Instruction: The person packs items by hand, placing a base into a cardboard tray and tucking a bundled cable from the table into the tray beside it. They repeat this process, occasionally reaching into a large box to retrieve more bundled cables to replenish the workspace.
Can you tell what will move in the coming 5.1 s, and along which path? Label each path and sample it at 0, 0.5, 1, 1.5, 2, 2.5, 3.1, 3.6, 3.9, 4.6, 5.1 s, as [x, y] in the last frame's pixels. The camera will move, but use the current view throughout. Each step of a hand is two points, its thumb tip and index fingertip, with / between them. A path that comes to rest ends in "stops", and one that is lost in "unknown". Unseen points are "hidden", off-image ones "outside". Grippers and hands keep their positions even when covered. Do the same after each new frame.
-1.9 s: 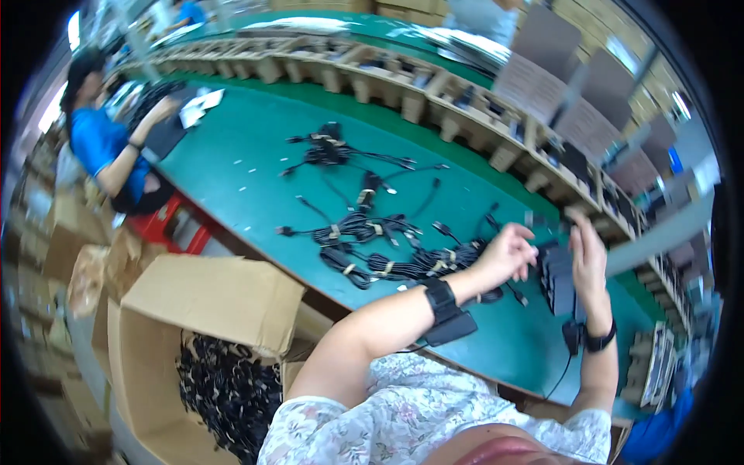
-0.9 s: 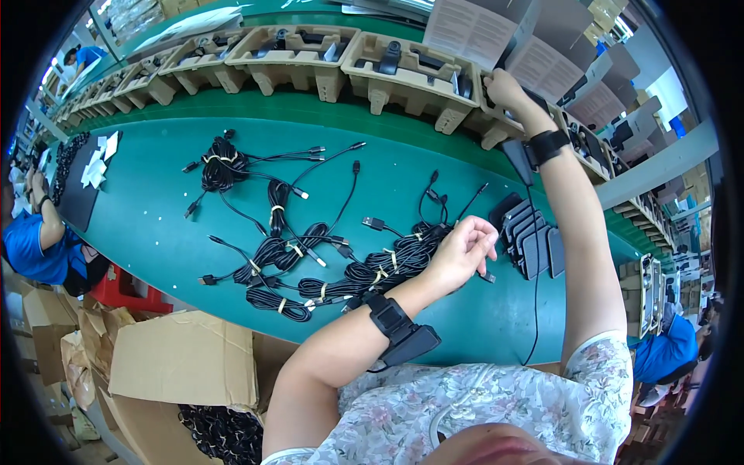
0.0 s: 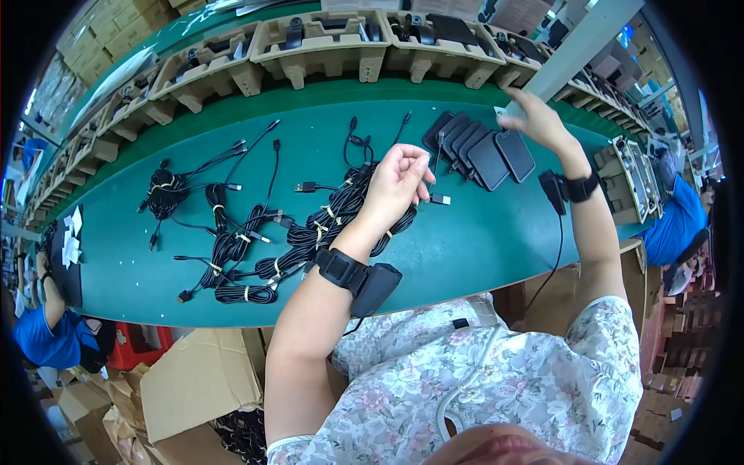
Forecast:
flat black base: [515, 155] [486, 169] [393, 110] [369, 16] [340, 31] stops
bundled black cable: [246, 231] [246, 231] [246, 231] [246, 231] [246, 231] [280, 186] [393, 97] [381, 112] outside [373, 23] [360, 26]
bundled black cable with long loose end: [217, 206] [217, 206] [217, 206] [217, 206] [217, 206] [254, 193] [336, 166] stops
left hand: [426, 157]/[427, 157] [435, 161]/[431, 156] [397, 132]/[406, 134] [420, 144]/[420, 144] [439, 164]/[436, 166] [452, 176]/[450, 176] [396, 129]/[396, 122] [407, 140]/[396, 116] [408, 148]/[399, 123] [408, 152]/[409, 134] [405, 153]/[409, 137]
right hand: [501, 120]/[508, 90] [492, 156]/[496, 129] [413, 70]/[413, 66] outside [258, 200]/[252, 196] [310, 181]/[288, 171] [409, 107]/[394, 86] [404, 117]/[390, 93] [387, 2]/outside [377, 15]/[380, 17] [370, 34]/[367, 30]

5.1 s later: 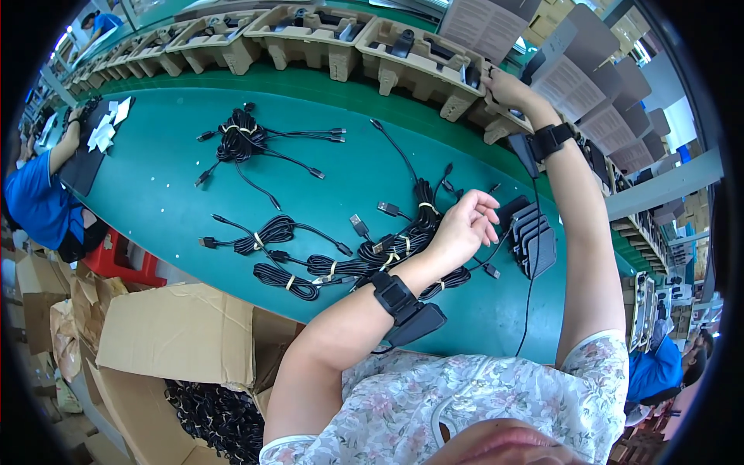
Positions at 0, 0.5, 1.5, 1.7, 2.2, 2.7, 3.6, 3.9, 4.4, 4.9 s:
bundled black cable: [491, 84] [500, 93] [539, 113] hidden hidden hidden hidden hidden hidden hidden
flat black base: [541, 252] [541, 252] [541, 172] [520, 68] [489, 64] [490, 54] [552, 103] stops
bundled black cable: [241, 133] [241, 133] [241, 133] [241, 133] [241, 133] [241, 133] [241, 133] [241, 133] [333, 158] [348, 171]
left hand: [485, 222]/[495, 209] [485, 222]/[495, 211] [487, 226]/[497, 218] [488, 229]/[499, 223] [495, 230]/[507, 223] [499, 232]/[511, 228] [489, 214]/[493, 199] [321, 108]/[296, 81] [329, 164]/[312, 139] [348, 187]/[323, 157]
right hand: [494, 94]/[491, 88] [503, 94]/[498, 86] [546, 191]/[554, 183] [518, 80]/[522, 84] [495, 66]/[504, 73] [485, 57]/[497, 55] [491, 246]/[493, 242] [487, 243]/[488, 241] [482, 236]/[482, 236] [471, 232]/[472, 231]

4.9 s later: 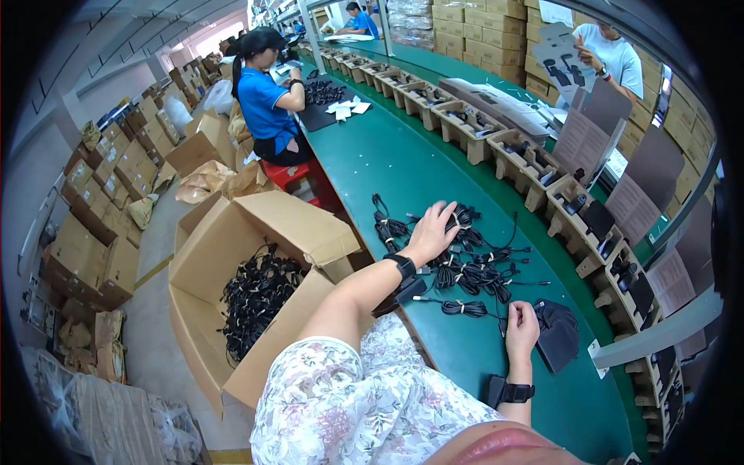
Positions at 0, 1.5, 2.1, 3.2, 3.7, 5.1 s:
bundled black cable: [462, 219] [462, 206] [555, 215] [572, 200] [606, 227] hidden
left hand: [457, 229]/[453, 203] [462, 215]/[461, 200] [520, 236]/[527, 233] [508, 225]/[510, 240] [508, 233]/[507, 240] [507, 233]/[507, 238]
right hand: [513, 307]/[515, 308] [526, 280]/[532, 272] [554, 211]/[553, 209] [574, 221]/[583, 212] [608, 218]/[619, 224] [574, 314]/[593, 287]

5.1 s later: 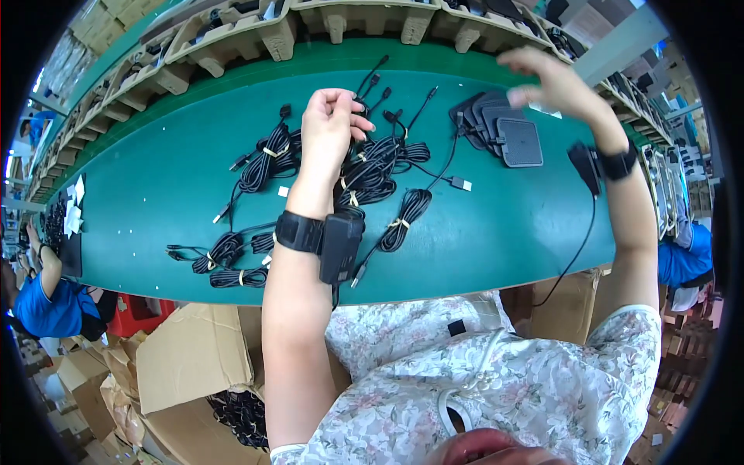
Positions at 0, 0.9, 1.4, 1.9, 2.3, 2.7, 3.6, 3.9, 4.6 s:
bundled black cable: [266, 159] [266, 159] [266, 159] [261, 173] [299, 14] [360, 30] [367, 106] [368, 99] outside
flat black base: [520, 142] outside outside outside hidden hidden hidden hidden hidden
left hand: [348, 92]/[352, 96] [407, 125]/[389, 104] [404, 122]/[393, 114] [403, 116]/[397, 97] [330, 83]/[333, 72] [334, 93]/[314, 87] [351, 83]/[384, 96] [358, 91]/[374, 100] [368, 109]/[363, 110]
right hand: [515, 100]/[504, 58] outside outside [276, 157]/[268, 142] [316, 15]/[309, 29] [382, 37]/[386, 21] [393, 108]/[363, 87] [393, 97]/[371, 75] outside

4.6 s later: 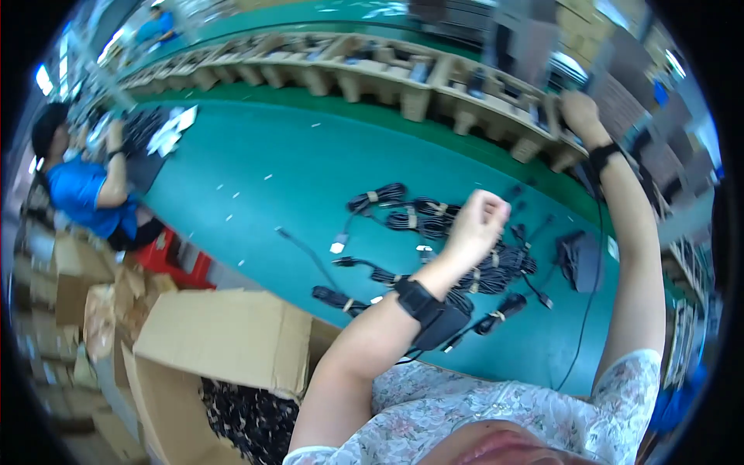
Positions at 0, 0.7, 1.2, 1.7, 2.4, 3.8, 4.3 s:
bundled black cable: [565, 114] hidden hidden [606, 149] hidden hidden hidden
flat black base: [587, 266] [587, 266] [587, 266] [587, 266] [593, 134] hidden hidden
bundled black cable: [377, 198] [377, 198] [377, 198] [377, 198] [377, 198] [414, 194] [540, 148]
left hand: [506, 208]/[499, 206] [514, 209]/[509, 208] [514, 210]/[510, 210] [507, 208]/[504, 207] [508, 211]/[505, 211] [527, 228]/[529, 209] [511, 179]/[511, 174]
right hand: [562, 99]/[567, 102] [576, 111]/[577, 106] [581, 117]/[581, 111] [592, 273]/[600, 233] [609, 144]/[613, 151] [414, 200]/[404, 182] [548, 135]/[537, 133]

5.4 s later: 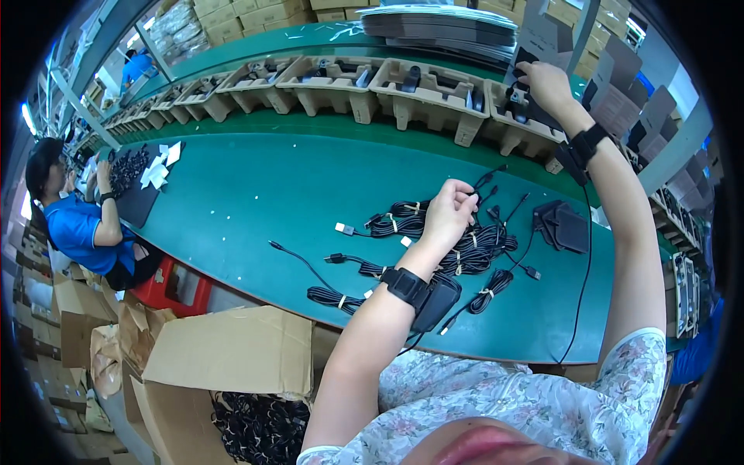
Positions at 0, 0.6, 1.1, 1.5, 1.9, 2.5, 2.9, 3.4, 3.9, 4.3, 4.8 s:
bundled black cable: [520, 79] [502, 107] [515, 110] [540, 119] [540, 119] hidden hidden hidden hidden hidden hidden
flat black base: [570, 229] [570, 229] [570, 229] [564, 228] [557, 214] [490, 73] [453, 86] [492, 105] [492, 105] hidden hidden
bundled black cable: [409, 209] [409, 209] [409, 209] [409, 209] [409, 209] [409, 209] [409, 209] [414, 184] [459, 164] [481, 85] [469, 83]
left hand: [475, 198]/[470, 193] [469, 202]/[465, 197] [465, 195]/[464, 191] [464, 195]/[465, 192] [465, 196]/[466, 192] [468, 204]/[468, 197] [481, 213]/[479, 205] [492, 215]/[489, 203] [459, 167]/[466, 163] [468, 182]/[462, 180] [471, 193]/[465, 190]
right hand: [525, 77]/[520, 67] [502, 104]/[503, 101] [523, 116]/[523, 97] [566, 249]/[562, 203] [567, 221]/[560, 190] [499, 49]/[491, 41] [456, 84]/[452, 73] [419, 178]/[417, 176] [470, 152]/[462, 144] [490, 93]/[482, 73] [475, 75]/[472, 71]

